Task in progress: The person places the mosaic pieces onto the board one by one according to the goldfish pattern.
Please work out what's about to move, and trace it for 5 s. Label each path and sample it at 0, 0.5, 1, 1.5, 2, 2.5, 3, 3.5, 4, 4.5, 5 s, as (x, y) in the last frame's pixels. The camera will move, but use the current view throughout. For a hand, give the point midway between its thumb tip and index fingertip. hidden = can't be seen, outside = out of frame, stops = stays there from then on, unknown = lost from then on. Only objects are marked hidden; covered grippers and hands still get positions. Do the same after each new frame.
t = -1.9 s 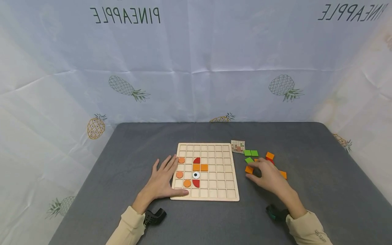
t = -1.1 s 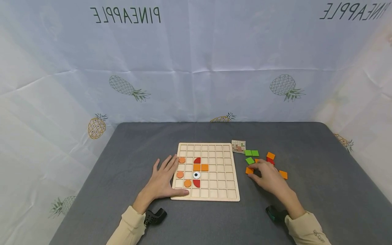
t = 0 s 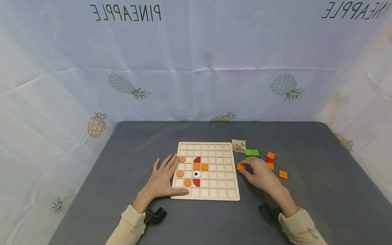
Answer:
orange square tile: (241, 167) (219, 170) (204, 174) stops
right hand: (241, 170) (218, 173) (202, 177) (202, 178) (205, 178) (207, 177) (224, 176) (253, 173) (274, 176) (280, 177) (280, 177)

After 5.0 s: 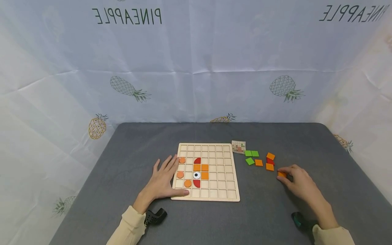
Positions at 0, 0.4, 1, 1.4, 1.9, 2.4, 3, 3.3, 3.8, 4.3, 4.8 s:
orange square tile: (282, 174) (278, 173) (265, 171) (249, 171) (229, 173) (209, 178) (204, 182) stops
right hand: (280, 178) (276, 177) (263, 175) (247, 175) (226, 177) (206, 182) (200, 186) (199, 187) (203, 187) (205, 187) (223, 175)

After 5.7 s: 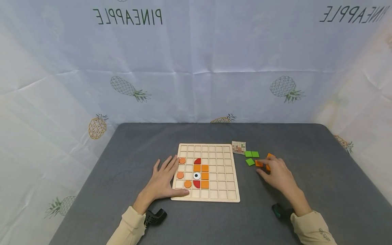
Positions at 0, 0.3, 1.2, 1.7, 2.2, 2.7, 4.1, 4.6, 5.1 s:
orange square tile: (258, 164) (258, 164) (258, 165) (256, 164) (243, 162) (223, 162) (212, 168) stops
right hand: (259, 169) (259, 170) (258, 169) (256, 167) (242, 166) (221, 166) (212, 171) (225, 167) (253, 167)

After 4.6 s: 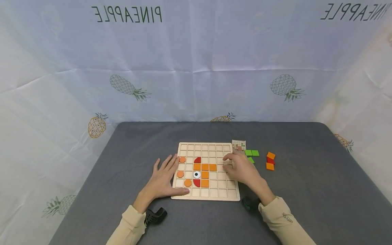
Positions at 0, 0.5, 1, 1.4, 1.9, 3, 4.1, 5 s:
orange square tile: hidden hidden (270, 167) (270, 167) (269, 169) (266, 170) (248, 167) (217, 171)
right hand: (225, 166) (253, 166) (269, 170) (271, 169) (269, 172) (266, 174) (248, 170) (216, 174)

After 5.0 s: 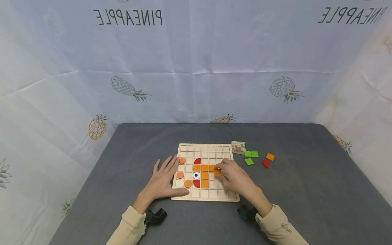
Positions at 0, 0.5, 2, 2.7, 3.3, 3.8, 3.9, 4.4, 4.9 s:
right hand: (216, 175) (212, 179) (224, 163) (256, 155) (278, 152) (277, 155) (276, 155) (273, 158) (273, 158)

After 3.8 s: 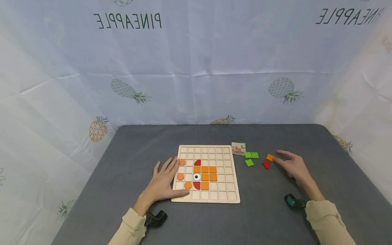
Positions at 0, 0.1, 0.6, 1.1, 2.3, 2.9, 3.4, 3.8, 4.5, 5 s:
orange square tile: (270, 157) (270, 157) (271, 158) (271, 157) (245, 165) (225, 174) (216, 181) (214, 185) stops
right hand: (277, 156) (276, 156) (273, 159) (273, 159) (247, 169) (226, 179) (216, 186) (214, 189) (212, 189) (215, 186)

